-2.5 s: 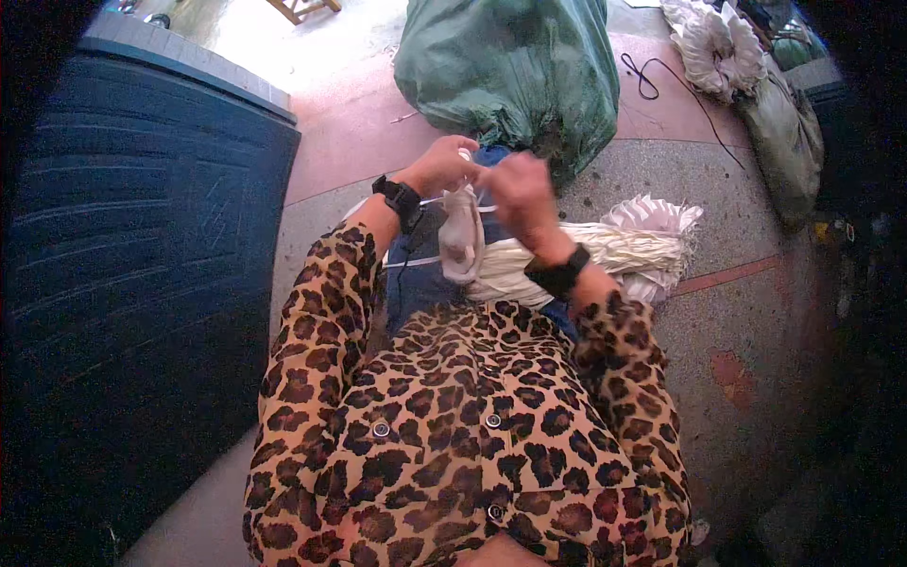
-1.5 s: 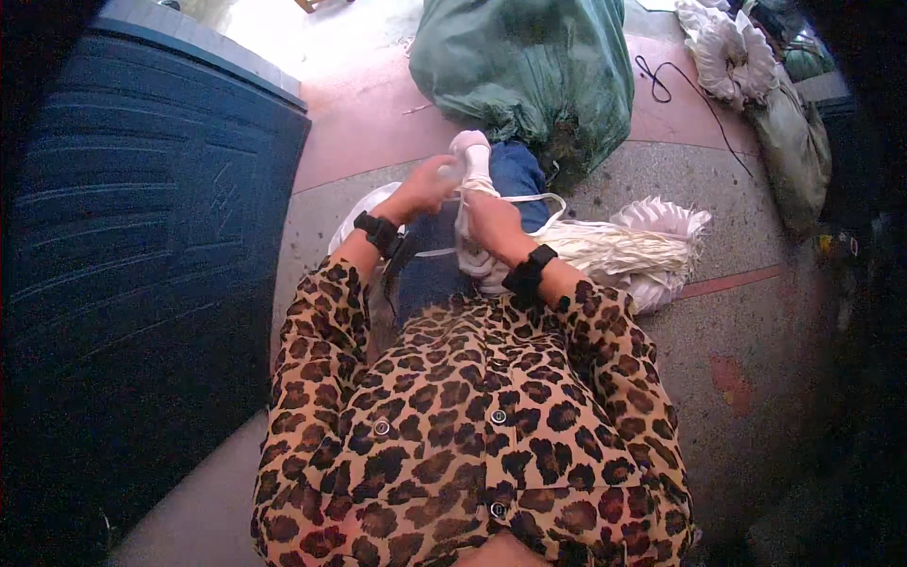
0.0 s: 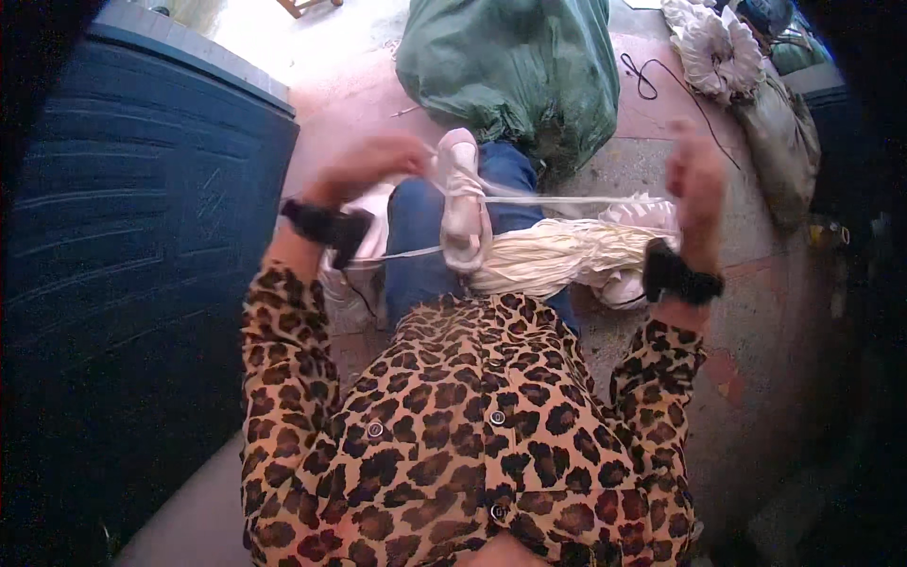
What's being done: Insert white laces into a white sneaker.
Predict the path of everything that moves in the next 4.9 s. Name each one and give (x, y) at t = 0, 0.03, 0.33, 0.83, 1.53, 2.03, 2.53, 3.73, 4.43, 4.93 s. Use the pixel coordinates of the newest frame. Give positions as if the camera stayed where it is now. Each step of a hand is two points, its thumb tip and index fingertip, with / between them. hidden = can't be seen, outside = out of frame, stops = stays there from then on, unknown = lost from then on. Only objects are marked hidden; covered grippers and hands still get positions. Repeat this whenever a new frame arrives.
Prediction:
white shoelace: (468, 190) (469, 188) (448, 187) (478, 187) (481, 191) (485, 189) (477, 184) (463, 176) (466, 179) (469, 183)
left hand: (413, 152)/(416, 162) (387, 129)/(393, 141) (221, 103)/(231, 108) (462, 199)/(455, 204) (473, 203)/(467, 204) (481, 200)/(477, 191) (476, 198)/(470, 184) (306, 37)/(318, 40) (436, 177)/(431, 152) (464, 200)/(457, 166)
right hand: (688, 140)/(676, 131) (657, 147)/(647, 136) (484, 205)/(497, 198) (490, 212)/(505, 210) (489, 215)/(503, 213) (489, 213)/(502, 212) (486, 201)/(493, 203) (492, 195)/(491, 198) (483, 197)/(481, 191) (476, 199)/(481, 194)

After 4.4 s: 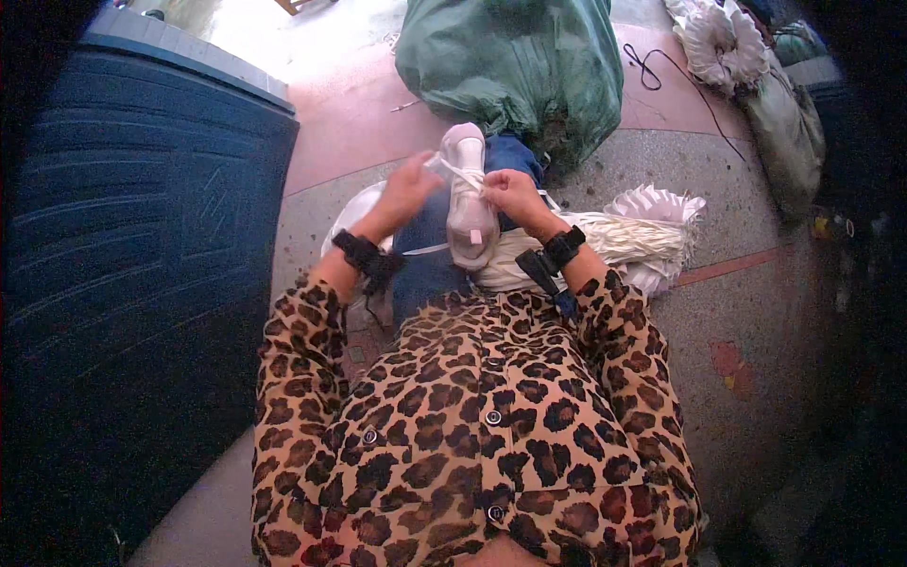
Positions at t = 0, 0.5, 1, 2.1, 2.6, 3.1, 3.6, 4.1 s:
left hand: (436, 178)/(431, 152) (465, 199)/(457, 166) (258, 242)/(251, 231) (452, 194)/(447, 189) (416, 197)/(418, 194) (387, 157)/(389, 147) (403, 210)/(403, 194) (440, 222)/(443, 220)
right hand: (484, 196)/(482, 189) (476, 198)/(481, 192) (518, 171)/(521, 166) (505, 200)/(498, 191) (503, 201)/(501, 198) (558, 150)/(551, 137) (547, 200)/(557, 195) (514, 201)/(519, 197)

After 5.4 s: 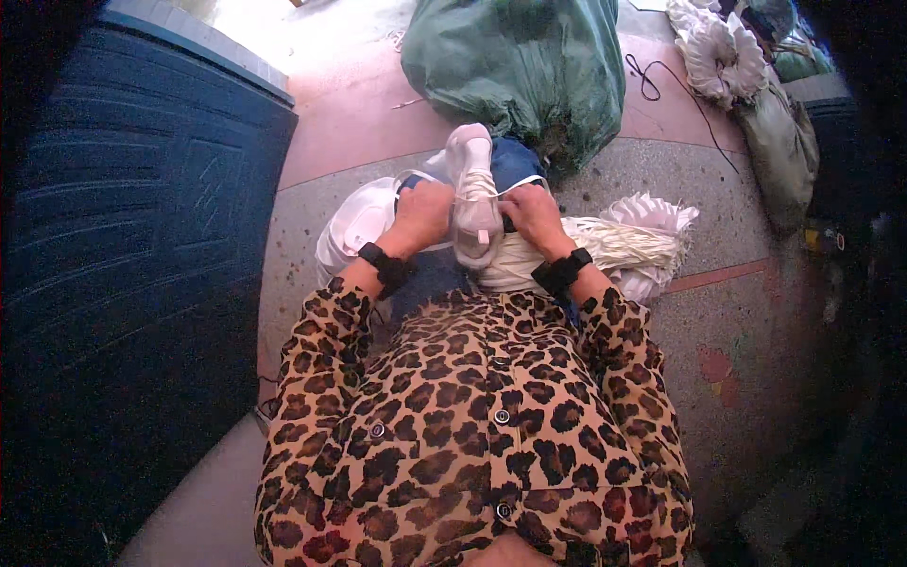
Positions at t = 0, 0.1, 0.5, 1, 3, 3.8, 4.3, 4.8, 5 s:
left hand: (443, 204)/(443, 204) (444, 205)/(443, 206) (444, 204)/(443, 205) (461, 203)/(458, 200) (452, 200)/(447, 203) (464, 203)/(463, 195) (387, 114)/(403, 120) (438, 212)/(438, 219) (442, 220)/(444, 221)
right hand: (504, 206)/(507, 204) (504, 206)/(508, 204) (507, 202)/(510, 204) (503, 203)/(507, 204) (464, 215)/(465, 212) (682, 122)/(669, 139) (673, 88)/(659, 91) (519, 215)/(519, 218) (514, 216)/(517, 221)

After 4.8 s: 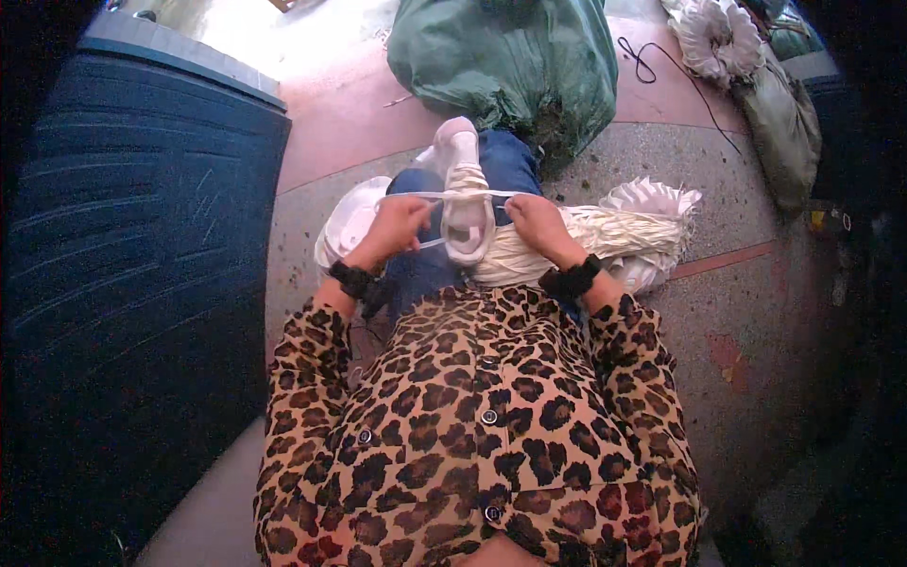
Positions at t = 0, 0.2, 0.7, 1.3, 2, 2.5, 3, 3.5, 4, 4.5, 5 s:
white sneaker upper: (356, 215) (356, 215) (356, 215) (356, 215) (356, 215) (356, 215) (362, 226) (328, 226) (365, 186) (387, 203) (454, 174)
left hand: (427, 211)/(429, 218) (432, 218)/(435, 219) (436, 213)/(436, 212) (449, 207)/(443, 210) (439, 218)/(440, 212) (463, 156)/(461, 158) (333, 228)/(333, 217) (293, 240)/(291, 243) (330, 203)/(323, 215) (351, 215)/(358, 213) (396, 231)/(393, 203)
right hand: (510, 210)/(511, 212) (505, 210)/(509, 215) (496, 214)/(496, 214) (496, 212)/(506, 215) (499, 213)/(494, 204) (474, 150)/(480, 146) (537, 220)/(537, 214) (507, 261)/(512, 255) (483, 200)/(481, 214) (431, 186)/(435, 202) (511, 125)/(499, 139)

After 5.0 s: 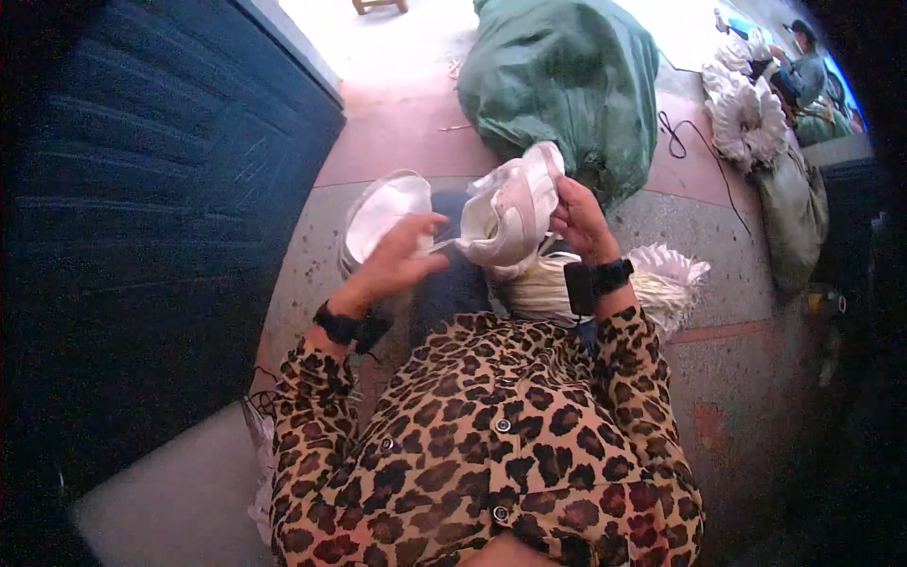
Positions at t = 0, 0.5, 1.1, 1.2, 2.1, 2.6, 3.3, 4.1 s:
white sneaker upper: (510, 210) (483, 194) (501, 216) (501, 215) (504, 213) (514, 221) (500, 230) (506, 232)
white sneaker upper: (385, 217) (385, 217) (385, 217) (385, 217) (385, 217) (425, 182) (442, 175) (409, 195)
white shoelace: hidden (755, 252) (536, 236) (535, 237) (553, 237) (570, 245) (565, 253) (599, 252)
left hand: (441, 252)/(443, 226) (477, 261)/(479, 246) (482, 275)/(497, 264) (483, 274)/(498, 264) (336, 244)/(335, 250) (362, 155)/(362, 141) (478, 206)/(472, 203) (490, 266)/(491, 258)
right hand: (557, 177)/(545, 187) (769, 254)/(767, 246) (540, 243)/(539, 250) (537, 246)/(536, 254) (493, 253)/(495, 245) (506, 220)/(506, 215) (500, 209)/(505, 205) (515, 251)/(521, 242)

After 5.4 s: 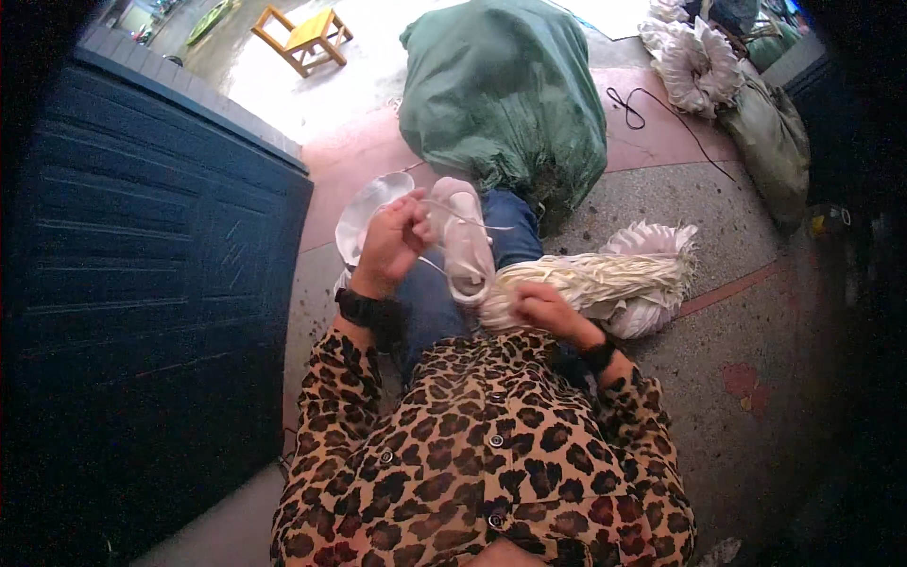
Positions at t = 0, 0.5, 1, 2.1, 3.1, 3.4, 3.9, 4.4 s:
white shoelace: (468, 223) (500, 268) (491, 255) (487, 250) (479, 257) (477, 245) (509, 259) (502, 263)
left hand: (414, 202)/(426, 194) (474, 241)/(471, 214) (470, 248)/(465, 223) (460, 263)/(457, 258) (458, 288)/(459, 285) (421, 263)/(423, 262) (459, 229)/(453, 226) (469, 228)/(456, 229)
right hand: (518, 308)/(511, 310) (572, 253)/(567, 253) (517, 224)/(508, 226) (488, 248)/(494, 250) (478, 261)/(488, 250) (510, 241)/(505, 240) (497, 216)/(497, 219) (489, 217)/(490, 222)

